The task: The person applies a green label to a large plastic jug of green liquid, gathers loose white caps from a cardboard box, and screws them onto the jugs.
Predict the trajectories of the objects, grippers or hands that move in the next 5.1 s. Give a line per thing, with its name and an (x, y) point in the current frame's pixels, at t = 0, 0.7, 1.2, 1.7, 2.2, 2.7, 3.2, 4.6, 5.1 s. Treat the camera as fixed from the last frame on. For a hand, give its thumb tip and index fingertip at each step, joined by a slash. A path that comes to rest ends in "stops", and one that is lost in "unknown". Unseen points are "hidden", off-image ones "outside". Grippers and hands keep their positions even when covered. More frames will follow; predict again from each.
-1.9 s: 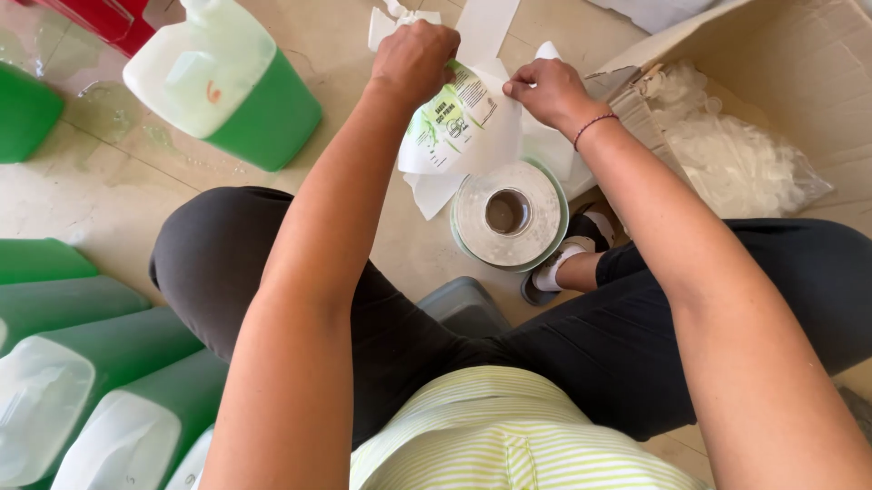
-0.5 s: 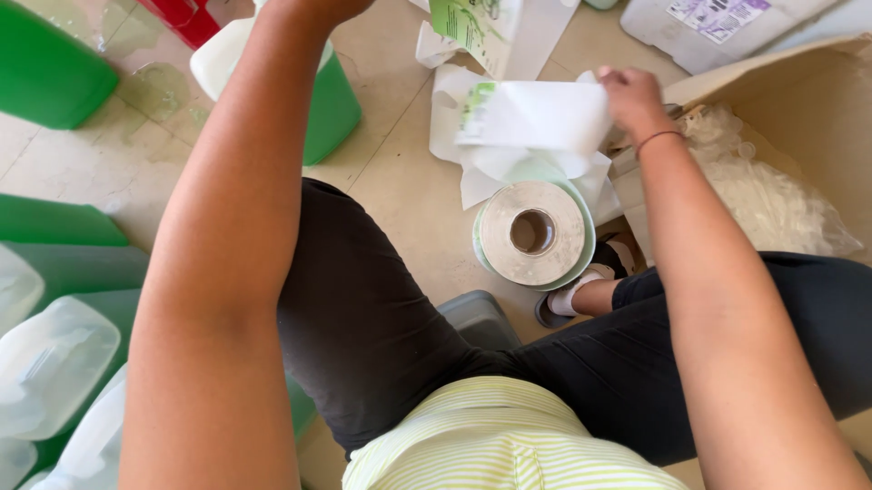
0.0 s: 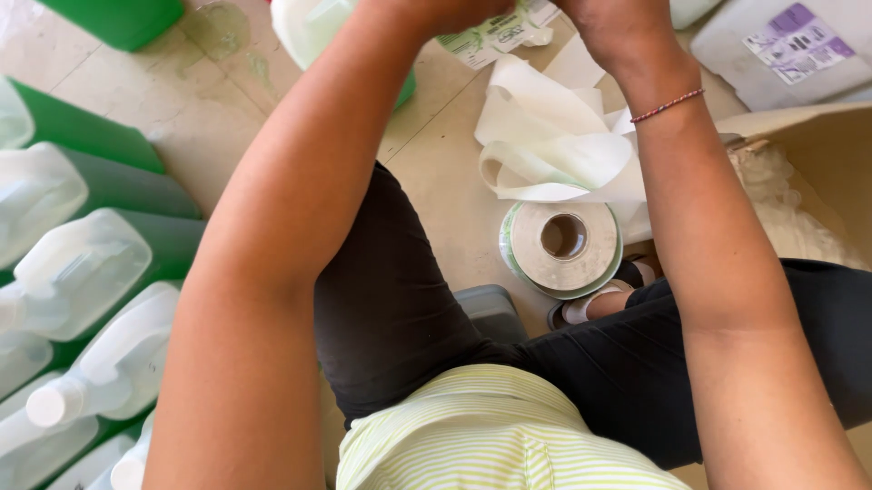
green printed label: hidden (421, 54) (387, 100) (367, 96) (359, 86) (359, 85) (360, 86) (363, 88) (363, 95)

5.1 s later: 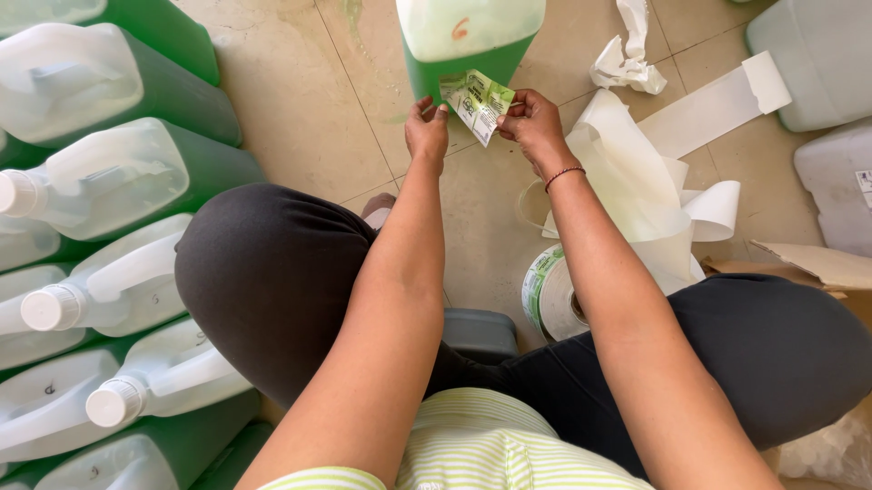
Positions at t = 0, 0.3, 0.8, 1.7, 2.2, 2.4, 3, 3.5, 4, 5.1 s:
green printed label: (478, 103) (478, 108) (477, 112) (477, 111) (476, 108) (475, 107) (475, 106) (475, 105) (478, 101) (496, 97)
left hand: (444, 109)/(429, 100) (452, 104)/(438, 104) (445, 119)/(440, 121) (446, 119)/(442, 120) (447, 114)/(443, 116) (447, 113)/(440, 117) (445, 113)/(437, 115) (446, 108)/(436, 114) (442, 118)/(435, 126) (471, 101)/(481, 95)
right hand: (499, 119)/(502, 102) (502, 116)/(505, 100) (510, 116)/(511, 102) (516, 110)/(515, 101) (516, 104)/(514, 99) (516, 102)/(514, 97) (516, 99)/(514, 93) (517, 95)/(514, 90) (518, 94)/(516, 87) (520, 87)/(516, 81)

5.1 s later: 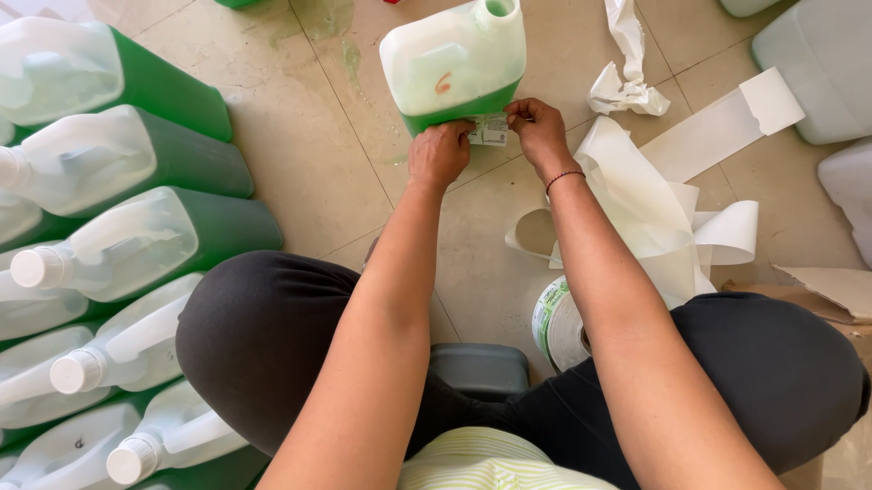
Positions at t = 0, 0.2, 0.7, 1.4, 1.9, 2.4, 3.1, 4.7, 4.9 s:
green printed label: (484, 131) (488, 128) (490, 125) (453, 132) (455, 133) (469, 127) stops
white backing paper strip: (646, 201) (646, 201) (646, 201) (646, 201) (646, 201) (646, 201) (646, 201) (658, 241) (712, 238)
left hand: (462, 135)/(471, 129) (470, 136)/(479, 130) (487, 139)/(496, 128) (496, 140)/(506, 126) (509, 137)/(516, 121) (497, 158)/(507, 143) (509, 142)/(500, 132) (663, 225)/(665, 197) (670, 222)/(666, 189)
right hand: (510, 118)/(506, 113) (511, 117)/(506, 113) (514, 118)/(505, 111) (516, 115)/(509, 107) (535, 120)/(531, 110) (546, 126)/(543, 117) (546, 130)/(542, 121) (697, 206)/(702, 244) (819, 164)/(805, 206)

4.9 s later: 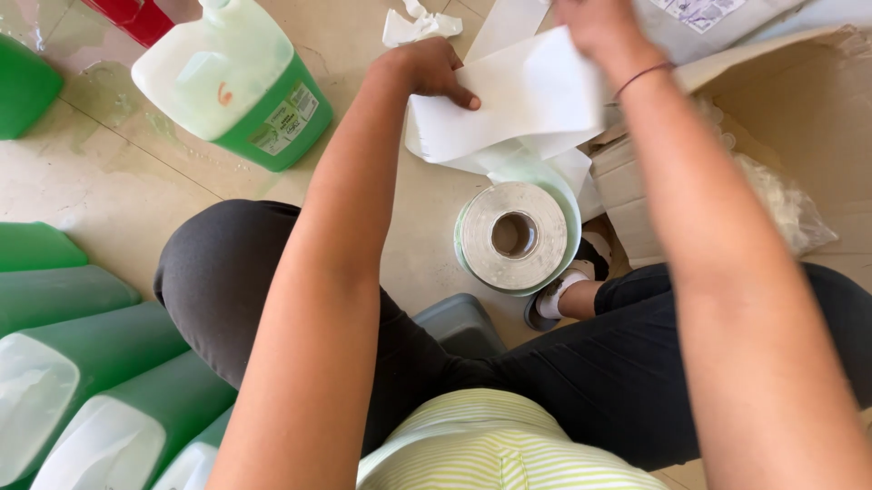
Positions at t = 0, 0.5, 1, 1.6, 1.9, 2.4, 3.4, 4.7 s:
white backing paper strip: (511, 102) (642, 61) (573, 78) (565, 128) (589, 125) (608, 122) (609, 112) (570, 107)
left hand: (467, 110)/(453, 84) (475, 99)/(461, 93) (515, 103)/(497, 103) (511, 89)/(491, 93) (509, 115)/(497, 100) (501, 122)/(494, 108) (543, 109)/(545, 95) (510, 87)/(534, 67)

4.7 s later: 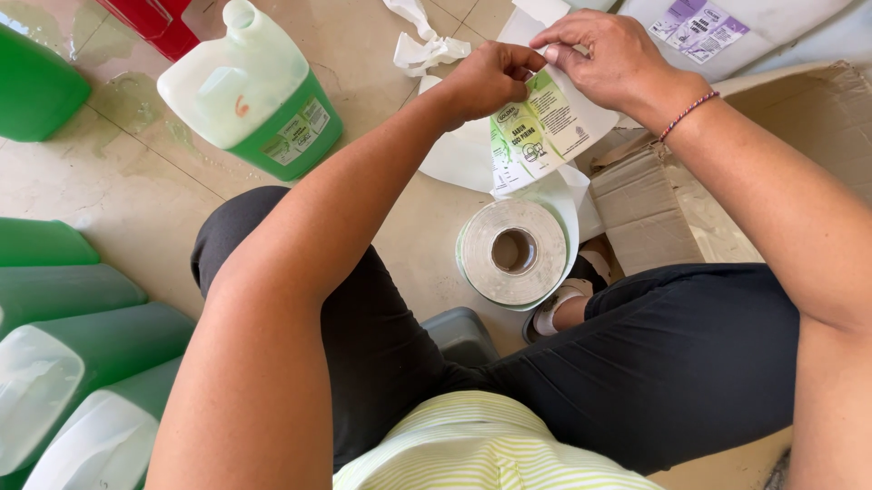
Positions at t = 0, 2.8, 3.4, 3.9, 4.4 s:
white backing paper strip: (579, 116) (507, 130) (511, 117) (490, 93) (446, 82)
left hand: (523, 95)/(546, 78) (441, 155)/(440, 108) (473, 154)/(459, 139) (438, 81)/(448, 93) (414, 86)/(418, 91)
right hand: (551, 53)/(544, 45) (483, 18)/outside (485, 171)/(488, 138) (440, 108)/(444, 113) (451, 83)/(483, 67)

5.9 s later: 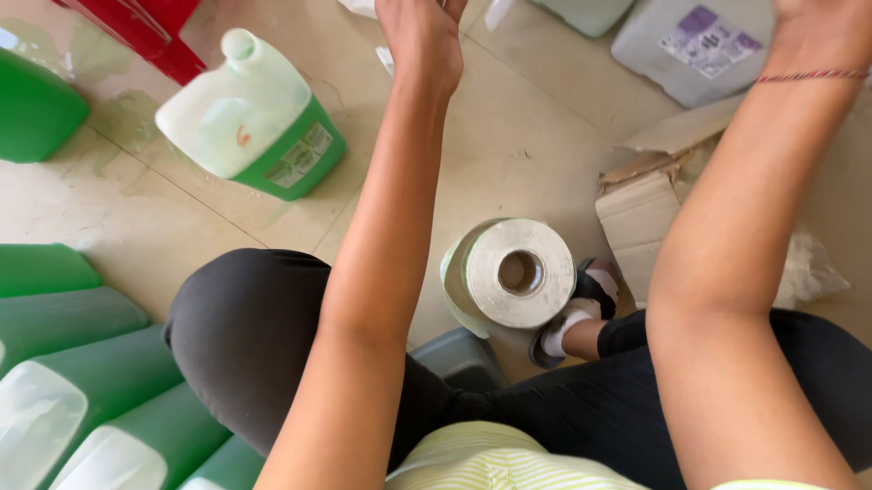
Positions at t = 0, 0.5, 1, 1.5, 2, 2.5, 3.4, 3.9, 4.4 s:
white backing paper strip: hidden (451, 101) (424, 108) (429, 113) (463, 122) (503, 123) (468, 102) (478, 107) (492, 112)

